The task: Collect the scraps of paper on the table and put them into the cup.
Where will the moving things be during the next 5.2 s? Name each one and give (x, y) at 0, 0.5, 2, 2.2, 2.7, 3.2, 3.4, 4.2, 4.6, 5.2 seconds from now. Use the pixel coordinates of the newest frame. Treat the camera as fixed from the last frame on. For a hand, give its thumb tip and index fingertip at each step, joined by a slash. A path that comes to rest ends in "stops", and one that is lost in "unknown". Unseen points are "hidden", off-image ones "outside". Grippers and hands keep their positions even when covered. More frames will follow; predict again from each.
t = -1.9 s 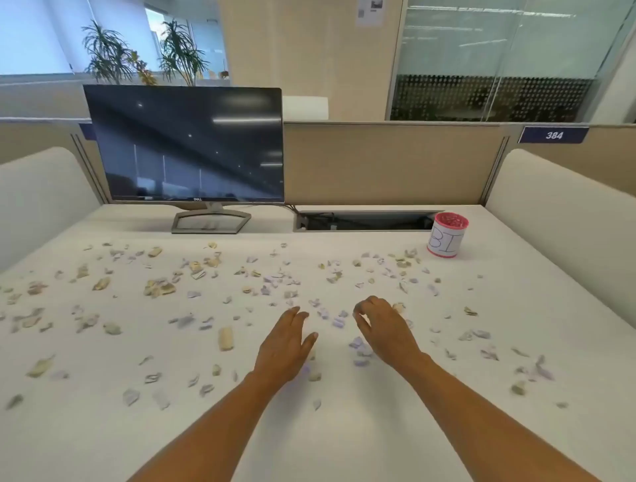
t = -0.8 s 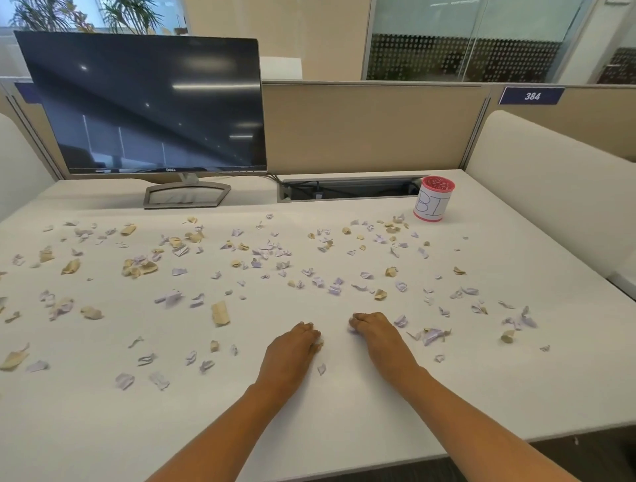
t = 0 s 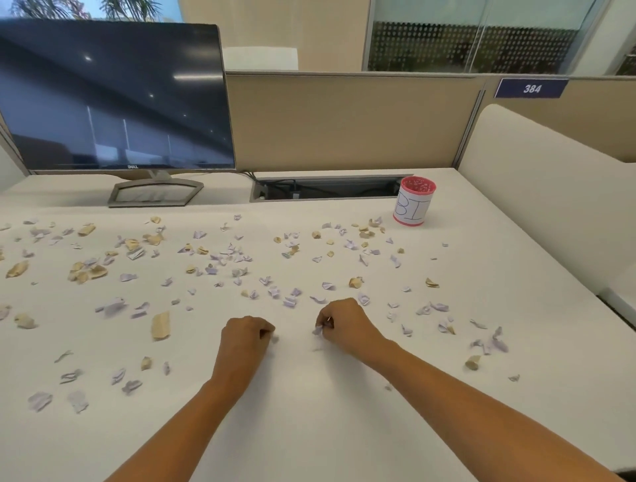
tan and lilac paper scraps: (274, 338) (367, 244) hidden hidden hidden hidden hidden hidden hidden hidden
lilac paper scraps: (319, 329) (403, 256) hidden hidden hidden hidden hidden hidden hidden hidden
small olive paper scrap: (400, 250) (400, 250) (400, 250) (400, 250) (400, 250) (406, 225) (408, 215) (416, 176) hidden hidden
left hand: (265, 330)/(272, 326) (361, 240)/(360, 236) (389, 193)/(387, 194) (365, 228)/(366, 225) (348, 249)/(334, 239) (343, 254)/(333, 241) (342, 254)/(332, 242) (348, 252)/(332, 248) stops
right hand: (327, 322)/(318, 324) (412, 254)/(398, 258) (439, 205)/(433, 204) (441, 235)/(439, 231) (394, 255)/(398, 240) (395, 273)/(390, 256) (399, 265)/(390, 260) (416, 177)/(415, 178) (396, 173)/(390, 174) (375, 230)/(369, 227)

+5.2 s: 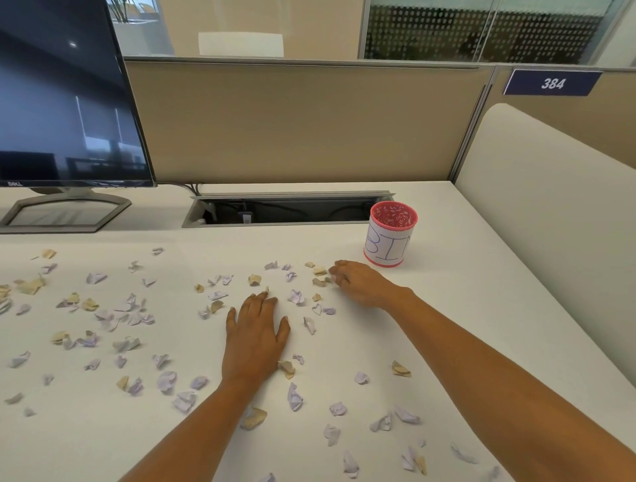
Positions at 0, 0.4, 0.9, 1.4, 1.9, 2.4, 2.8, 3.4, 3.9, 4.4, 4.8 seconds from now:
small lilac and tan paper scraps: (333, 272) (341, 275) (352, 279) (387, 208) hidden hidden hidden hidden hidden hidden hidden
yellow paper scraps: (319, 277) (319, 277) (319, 277) (319, 277) (319, 277) (312, 283) (316, 282) (340, 270) (389, 210) (388, 208) hidden
right hand: (334, 275)/(330, 267) (355, 293)/(342, 283) (362, 278)/(349, 276) (391, 203)/(383, 200) (361, 217)/(351, 216) (310, 280)/(300, 260) (325, 297)/(317, 278) (346, 265)/(339, 264) (395, 202)/(390, 205) (392, 203)/(387, 200) (317, 290)/(318, 280)

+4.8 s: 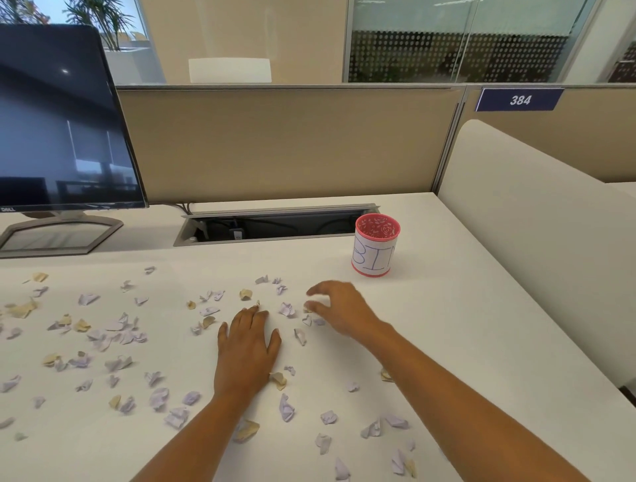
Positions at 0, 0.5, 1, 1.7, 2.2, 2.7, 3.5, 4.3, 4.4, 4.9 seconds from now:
pale lilac paper scraps: (309, 324) (296, 339) (331, 305) (378, 225) hidden hidden hidden hidden hidden hidden
tan and lilac paper scraps: (371, 399) (371, 399) (371, 399) (371, 399) (371, 399) (373, 399) (376, 401) (376, 228) stops
right hand: (306, 301)/(307, 292) (308, 336)/(297, 334) (337, 302)/(328, 301) (379, 225)/(380, 211) (372, 277)/(366, 274) (349, 382)/(350, 351) (380, 401)/(372, 400) (377, 226)/(372, 226) (372, 220)/(373, 218) (379, 216)/(374, 213)

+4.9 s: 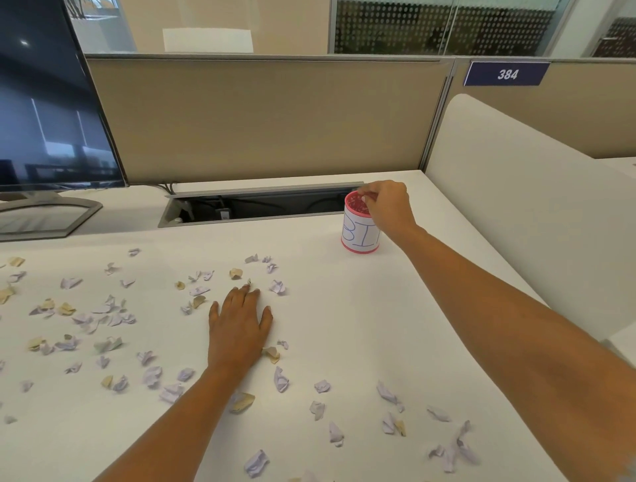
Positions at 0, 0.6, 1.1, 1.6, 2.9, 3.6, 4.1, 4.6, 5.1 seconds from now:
lilac and yellow paper scraps: (392, 411) (392, 411) (387, 414) (382, 417) (357, 199) hidden hidden hidden hidden
crumpled lilac and olive scraps: (452, 452) (452, 452) (452, 452) (452, 452) (452, 452) (452, 452) (452, 452) (452, 452) outside
left hand: (265, 306)/(256, 291) (269, 319)/(266, 313) (291, 362)/(277, 332) (289, 367)/(277, 335) (289, 377)/(277, 333) (293, 379)/(278, 336) (288, 369)/(276, 337) stops
right hand: (369, 191)/(363, 188) (366, 352)/(357, 350) (388, 427)/(370, 392) (395, 423)/(378, 409) (360, 196)/(356, 195) (395, 231)/(384, 225) (438, 394)/(426, 375) outside/(446, 431) (412, 479)/(392, 426)

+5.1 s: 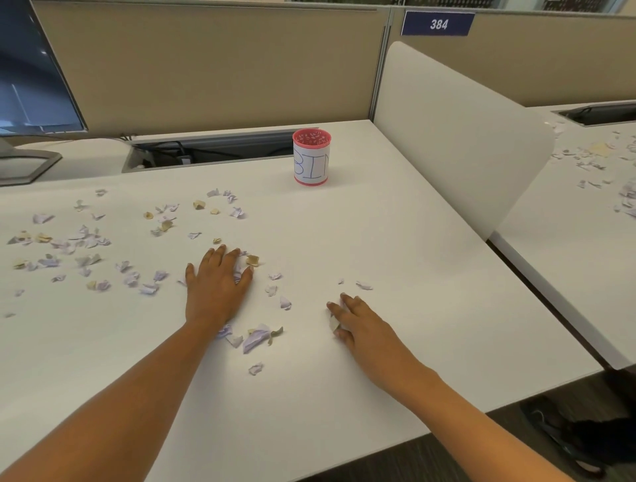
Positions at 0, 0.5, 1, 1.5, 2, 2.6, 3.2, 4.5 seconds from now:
crumpled lilac and olive scraps: (340, 320) (333, 302) (308, 178) (303, 133) hidden hidden hidden hidden
thin white paper scrap: (364, 285) (364, 285) (364, 285) (364, 285) (364, 285) (364, 285) hidden (342, 257)
right hand: (339, 320)/(327, 292) (345, 296)/(331, 298) (314, 179)/(308, 178) (303, 128)/(305, 130) (306, 129)/(304, 123) (323, 217)/(319, 218) (368, 319)/(354, 298) (348, 252)/(338, 253)

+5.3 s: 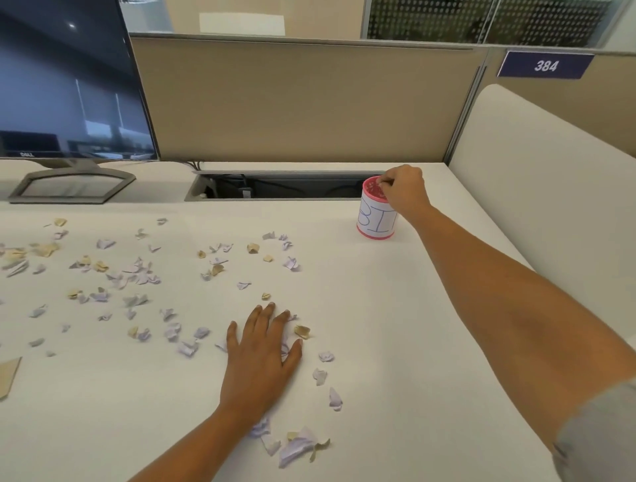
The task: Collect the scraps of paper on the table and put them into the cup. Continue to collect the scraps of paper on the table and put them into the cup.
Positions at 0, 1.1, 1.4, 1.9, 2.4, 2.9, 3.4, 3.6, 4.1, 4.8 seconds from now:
crumpled lilac paper scraps: (291, 263) (289, 268) (288, 269) (335, 236) (389, 190) hidden hidden hidden hidden hidden
crumpled yellow paper scrap: (253, 248) hidden hidden (284, 239) (342, 197) (390, 167) hidden hidden hidden hidden
small grey-lilac paper scraps: (274, 237) (274, 237) (274, 237) (274, 237) (274, 237) hidden hidden hidden (278, 251) (253, 285)
left hand: (296, 340)/(287, 309) (271, 258)/(262, 237) (261, 259)/(264, 268) (280, 234)/(285, 229) (337, 196)/(339, 195) (382, 167)/(389, 163) (337, 190)/(339, 186) (314, 205)/(316, 203) (272, 251)/(282, 238) (240, 292)/(261, 272)
right hand: (387, 178)/(382, 178) (283, 267)/(279, 247) (300, 268)/(294, 272) (338, 230)/(328, 228) (393, 171)/(387, 165) (403, 191)/(401, 184) (365, 226)/(357, 221) (349, 253)/(336, 250) (283, 297)/(266, 279) (313, 337)/(294, 323)

